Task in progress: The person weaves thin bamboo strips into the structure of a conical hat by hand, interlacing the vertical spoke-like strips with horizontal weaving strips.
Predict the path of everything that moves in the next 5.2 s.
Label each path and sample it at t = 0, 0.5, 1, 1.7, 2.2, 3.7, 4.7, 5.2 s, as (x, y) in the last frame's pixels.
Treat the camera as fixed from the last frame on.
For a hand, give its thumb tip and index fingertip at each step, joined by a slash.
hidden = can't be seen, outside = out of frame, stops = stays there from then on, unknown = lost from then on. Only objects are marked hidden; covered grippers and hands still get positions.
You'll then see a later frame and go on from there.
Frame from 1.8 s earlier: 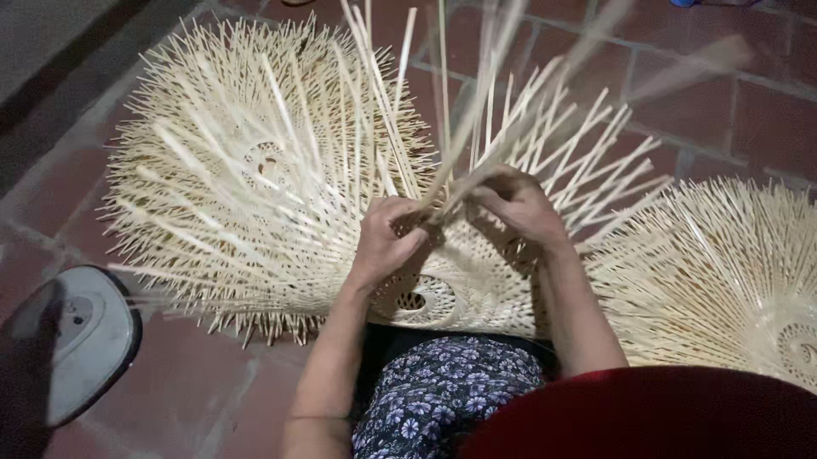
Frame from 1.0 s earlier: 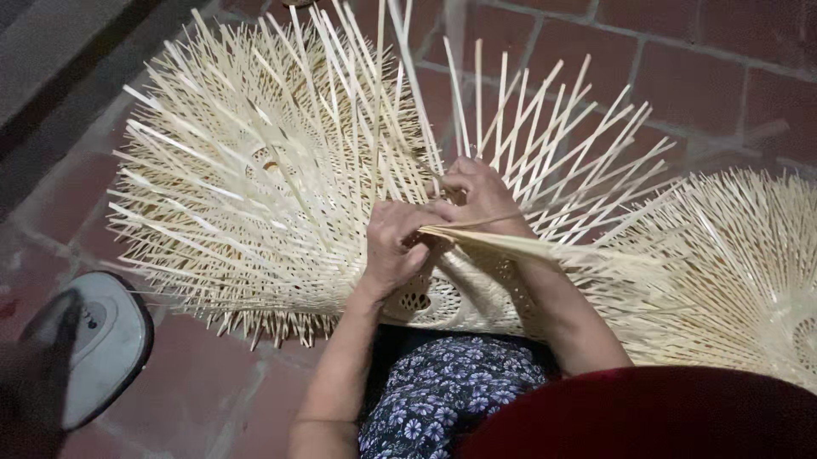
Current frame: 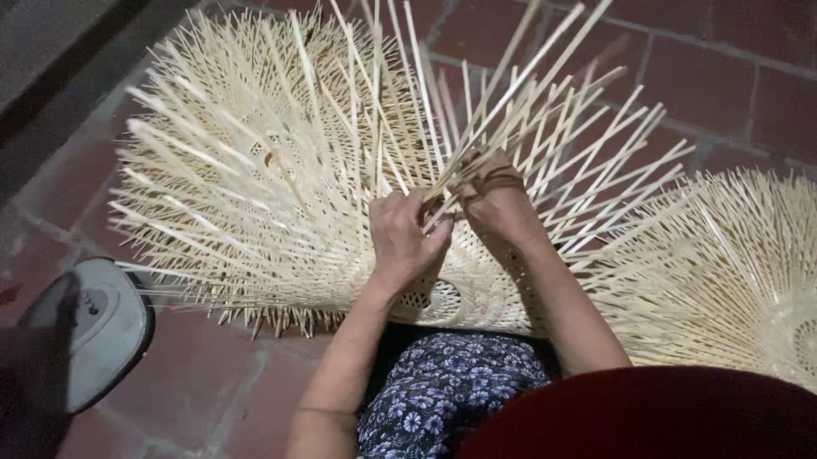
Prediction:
left hand: (449, 216)/(432, 202) (431, 225)/(436, 211) (437, 220)/(440, 217) (430, 215)/(428, 200) (425, 214)/(415, 186) (453, 232)/(451, 232) (442, 229)/(441, 225) (442, 233)/(442, 229)
right hand: (457, 176)/(461, 174) (454, 181)/(463, 181) (453, 205)/(453, 198) (491, 214)/(479, 201) (470, 172)/(472, 144) (436, 190)/(441, 179) (455, 193)/(462, 193) (452, 201)/(456, 192)

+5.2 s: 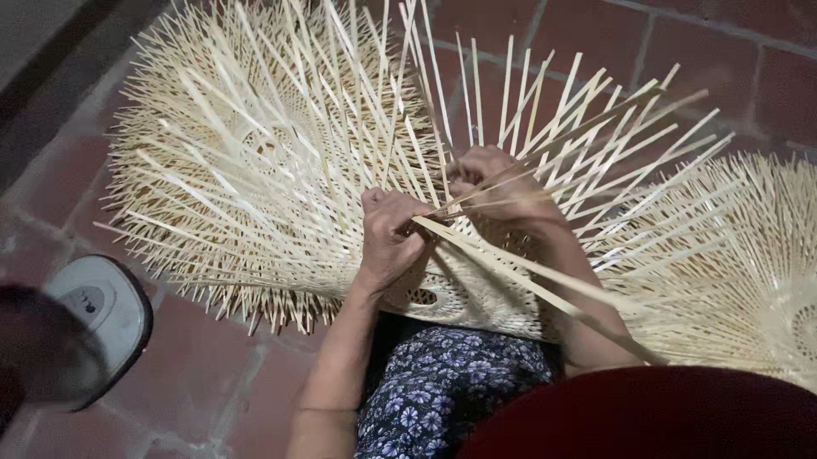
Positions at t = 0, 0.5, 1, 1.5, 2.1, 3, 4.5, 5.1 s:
left hand: (439, 222)/(438, 217) (432, 208)/(429, 205) (433, 222)/(435, 213) (440, 220)/(443, 217) (434, 220)/(430, 202) (441, 220)/(441, 215) (448, 220)/(429, 190) (445, 237)/(446, 216)
right hand: (448, 189)/(452, 180) (490, 194)/(478, 191) (452, 167)/(452, 169) (428, 203)/(434, 187) (465, 171)/(466, 152) (433, 199)/(436, 189) (450, 159)/(455, 164) (428, 199)/(441, 173)

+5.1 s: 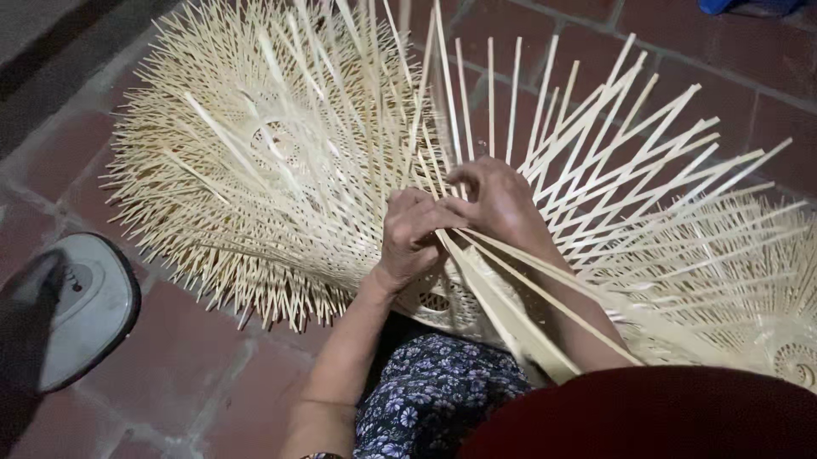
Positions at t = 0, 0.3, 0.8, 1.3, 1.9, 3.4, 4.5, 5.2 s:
left hand: (458, 243)/(460, 224) (450, 229)/(449, 222) (452, 223)/(447, 216) (454, 226)/(450, 217) (446, 215)/(440, 195) (441, 209)/(436, 191) (427, 217)/(425, 213) (437, 200)/(430, 198)
right hand: (443, 205)/(457, 182) (447, 208)/(448, 196) (451, 199)/(452, 187) (450, 210)/(457, 204) (474, 183)/(466, 169) (465, 181)/(459, 166) (448, 182)/(454, 168) (475, 217)/(460, 210)

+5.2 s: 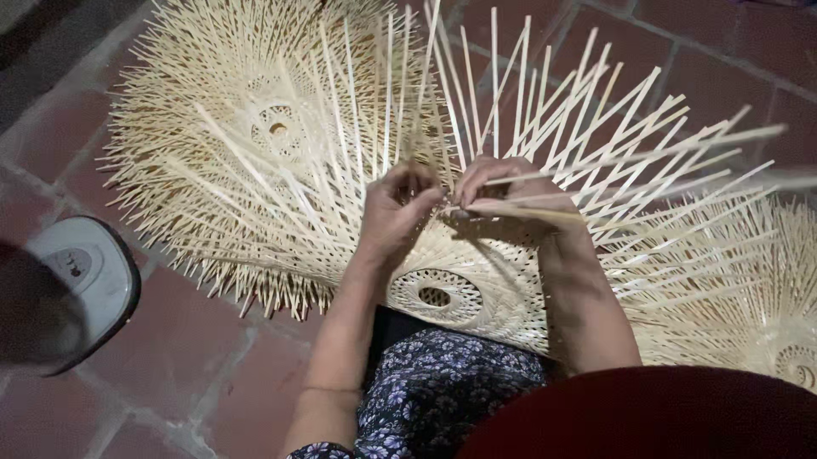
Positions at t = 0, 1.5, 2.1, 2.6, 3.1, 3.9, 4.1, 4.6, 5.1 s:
left hand: (444, 191)/(437, 189) (443, 198)/(444, 193) (440, 192)/(434, 190) (430, 187)/(421, 181) (429, 187)/(423, 178) (410, 156)/(405, 121) (429, 162)/(420, 144) (437, 181)/(432, 148) (439, 187)/(441, 156)
right hand: (482, 210)/(467, 202) (455, 170)/(460, 161) (460, 180)/(462, 171) (442, 167)/(442, 162) (442, 172)/(443, 168) (440, 178)/(432, 175) (435, 187)/(425, 180) (449, 185)/(443, 177) (456, 175)/(452, 170)

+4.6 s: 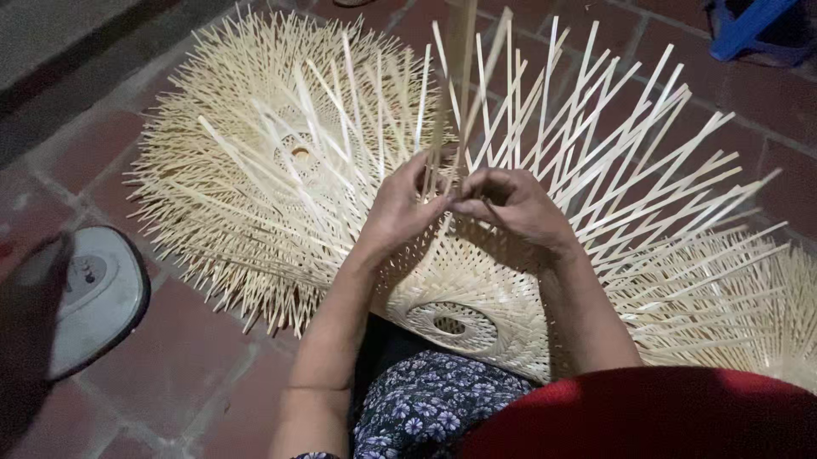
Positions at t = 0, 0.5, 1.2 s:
left hand: (449, 199)/(446, 168) (451, 205)/(455, 176) (457, 210)/(468, 192)
right hand: (462, 203)/(456, 195) (469, 194)/(465, 189) (490, 185)/(496, 173)

